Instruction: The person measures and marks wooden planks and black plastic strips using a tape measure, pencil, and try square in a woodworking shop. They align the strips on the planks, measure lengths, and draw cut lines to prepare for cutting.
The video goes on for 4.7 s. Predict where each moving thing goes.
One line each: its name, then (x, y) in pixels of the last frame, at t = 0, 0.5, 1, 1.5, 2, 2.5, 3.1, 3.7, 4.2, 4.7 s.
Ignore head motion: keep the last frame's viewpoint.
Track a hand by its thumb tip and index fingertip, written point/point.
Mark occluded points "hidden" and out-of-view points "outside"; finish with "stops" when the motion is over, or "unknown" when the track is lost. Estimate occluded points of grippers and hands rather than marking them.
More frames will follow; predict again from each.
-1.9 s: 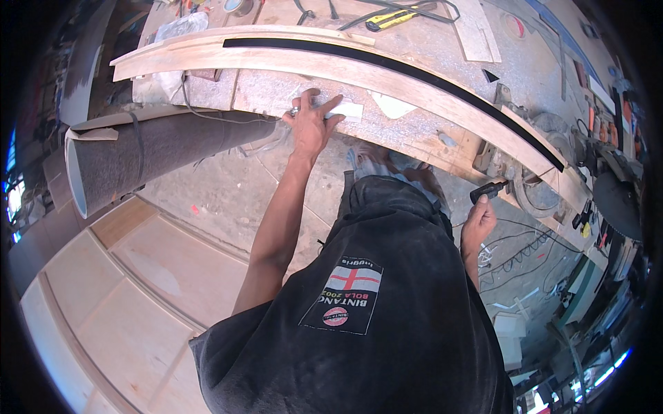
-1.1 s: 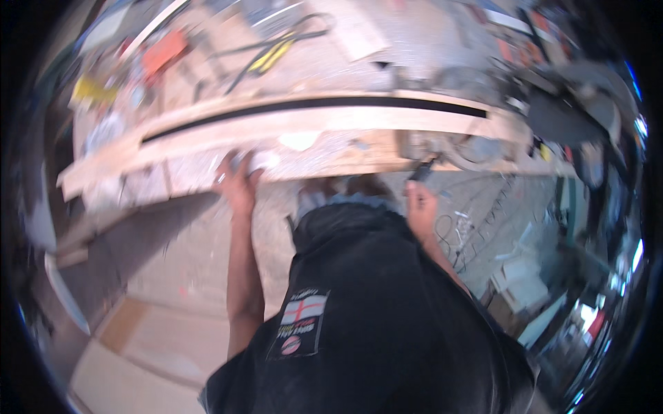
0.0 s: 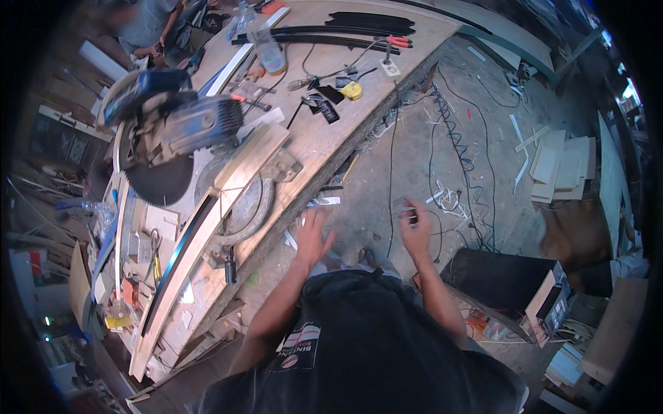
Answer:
yellow tape measure: (351, 90) (351, 90) (370, 94) (423, 40) (467, 36) (435, 32) (420, 25) (423, 7) (436, 14) (438, 24)
black mitred plastic strip: (373, 17) (373, 17) (373, 17) (373, 17) (373, 17) (362, 47) (360, 48) (363, 23) (366, 18) (365, 12)
left hand: (335, 230)/(326, 211) (358, 107)/(340, 93) (376, 107)/(358, 104) (414, 52)/(412, 57) (375, 14)/(373, 17) (318, 31)/(307, 36) (316, 32)/(310, 36) (310, 0)/(305, 3) outside outside
right hand: (404, 216)/(405, 200) (455, 186)/(458, 176) (406, 95)/(398, 77) (420, 47)/(408, 47) (473, 68)/(468, 73) (437, 36)/(431, 38) (418, 29)/(412, 31) (422, 9)/(416, 13) (435, 10)/(426, 16) (437, 28)/(432, 27)

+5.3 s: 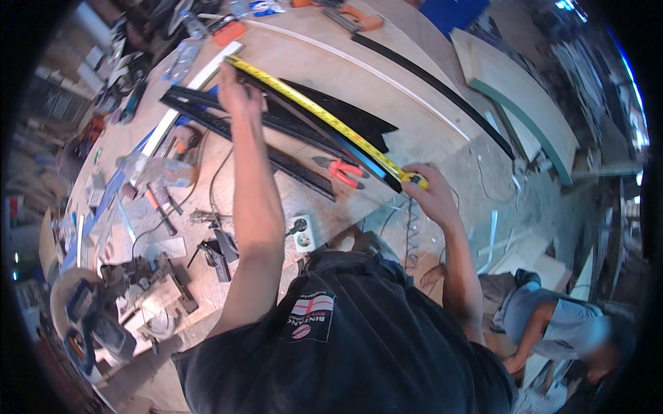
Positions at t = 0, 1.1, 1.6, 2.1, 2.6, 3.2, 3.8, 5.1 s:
yellow tape measure: (415, 182) (409, 178) (403, 179) (428, 187) (423, 187) stops
black mitred plastic strip: (318, 126) (315, 120) (305, 123) (297, 126) stops
left hand: (222, 65)/(232, 59) (219, 66)/(228, 60) (213, 67)/(220, 64) (198, 75)/(205, 71) stops
right hand: (406, 188)/(407, 173) (401, 183)/(402, 169) (397, 184)/(398, 170) (420, 194)/(422, 178) (416, 193)/(417, 178) stops

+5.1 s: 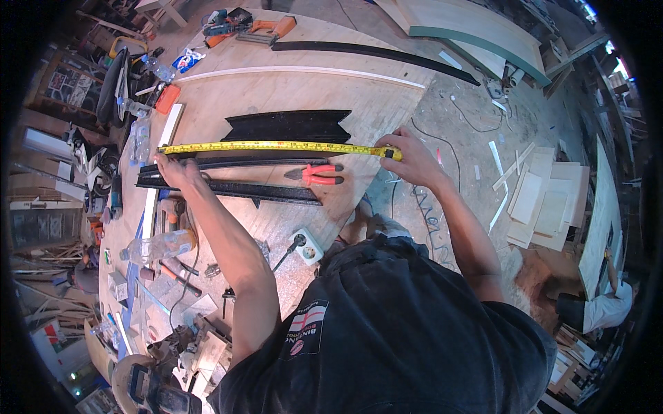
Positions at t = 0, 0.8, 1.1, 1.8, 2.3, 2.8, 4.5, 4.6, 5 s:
yellow tape measure: (392, 153) (395, 155) (401, 146) (445, 153) (448, 146) (444, 194) (350, 374) (353, 377) (332, 383)
black mitred plastic strip: (256, 155) (257, 158) (276, 151) (287, 127) (281, 131) (284, 133) (282, 104) stops
left hand: (154, 155)/(159, 148) (166, 156)/(169, 149) (178, 146)/(182, 142) (202, 102)/(210, 100) (201, 107)/(213, 100) (208, 111)/(215, 106) (333, 378)/(339, 369) (339, 382)/(343, 373) (322, 387)/(321, 380)
right hand: (385, 163)/(382, 150) (387, 166)/(384, 150) (398, 153)/(393, 142) (447, 150)/(442, 143) (448, 145)/(442, 137) (442, 185)/(437, 183) unknown

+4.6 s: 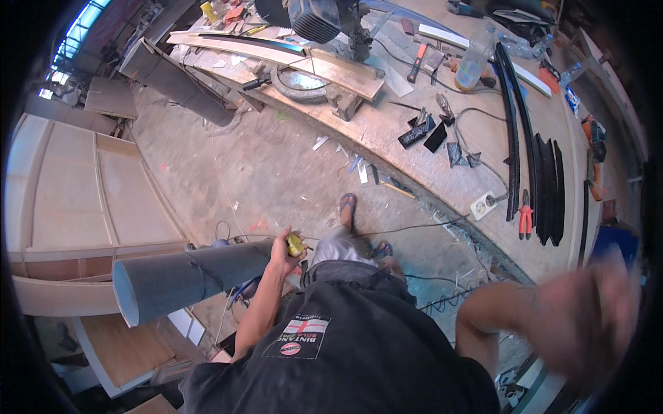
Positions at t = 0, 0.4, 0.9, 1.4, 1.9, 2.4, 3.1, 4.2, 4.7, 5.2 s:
yellow tape measure: (294, 244) (288, 218) (220, 195) (224, 126) (213, 75) (207, 74) (230, 92) (233, 65) (239, 31) (236, 33)
black pencil: (403, 105) (403, 105) (368, 108) (328, 114) (207, 72) (206, 71) (227, 80) (229, 55) (232, 24) (235, 28)
left hand: (288, 226)/(299, 231) (282, 206)/(290, 205) (218, 184)/(224, 185) (223, 117)/(231, 115) (207, 72)/(220, 71) (204, 60)/(213, 61) (215, 73)/(219, 75) (201, 46)/(198, 44) (210, 38)/(210, 39) (210, 38)/(211, 39)
right hand: (599, 192)/(593, 144) (416, 119)/(418, 108) (441, 111)/(444, 109) (327, 125)/(327, 127) (202, 84)/(212, 64) (198, 77)/(213, 68) (224, 90)/(238, 92) (228, 65)/(239, 65) (234, 30)/(242, 33) (237, 33)/(245, 36)

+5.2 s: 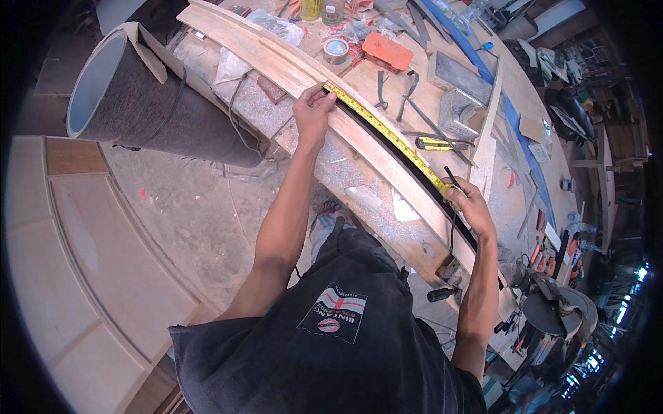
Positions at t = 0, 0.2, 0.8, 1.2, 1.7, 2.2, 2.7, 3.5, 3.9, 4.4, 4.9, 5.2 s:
yellow tape measure: (449, 191) (448, 191) (448, 193) (450, 194) (449, 194) (448, 195) (441, 193) (500, 297) stops
black pencil: (453, 179) (451, 179) (450, 179) (450, 180) (449, 180) (448, 181) (443, 182) (500, 289) stops
left hand: (335, 94)/(324, 85) (336, 94)/(324, 85) (336, 92)/(325, 83) (337, 92)/(326, 82) (336, 93)/(325, 84) (403, 147)/(401, 119) (401, 178)/(412, 166) (386, 156)/(397, 148) (378, 148)/(390, 140) (408, 183)/(429, 152) (492, 278)/(496, 271) (490, 277)/(493, 271)
right hand: (449, 191)/(443, 186) (448, 191)/(442, 187) (447, 194)/(441, 188) (447, 192)/(441, 187) (446, 193)/(441, 189) (444, 195)/(441, 188) (437, 196)/(438, 183) (490, 298)/(498, 285) (498, 300)/(503, 288) stops

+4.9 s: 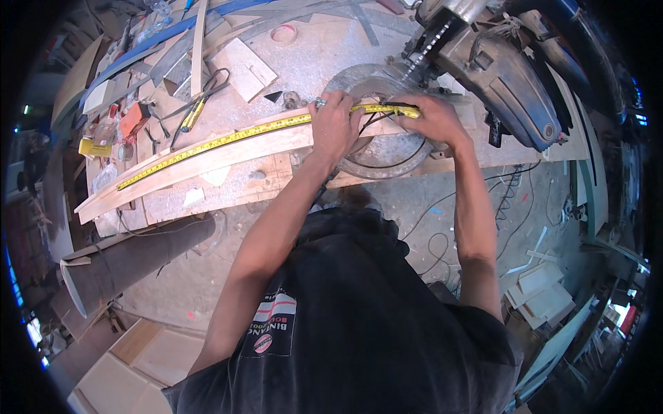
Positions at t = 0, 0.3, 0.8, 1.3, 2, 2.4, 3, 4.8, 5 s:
yellow tape measure: (406, 111) (405, 111) (405, 111) (394, 109) (389, 107) stops
black pencil: (398, 103) (395, 104) (395, 98) (394, 99) (409, 133) (393, 149) stops
right hand: (399, 121)/(396, 102) (399, 121)/(395, 102) (398, 123)/(397, 99) (390, 119)/(397, 98) (404, 127)/(401, 116) (376, 129)/(379, 120) stops

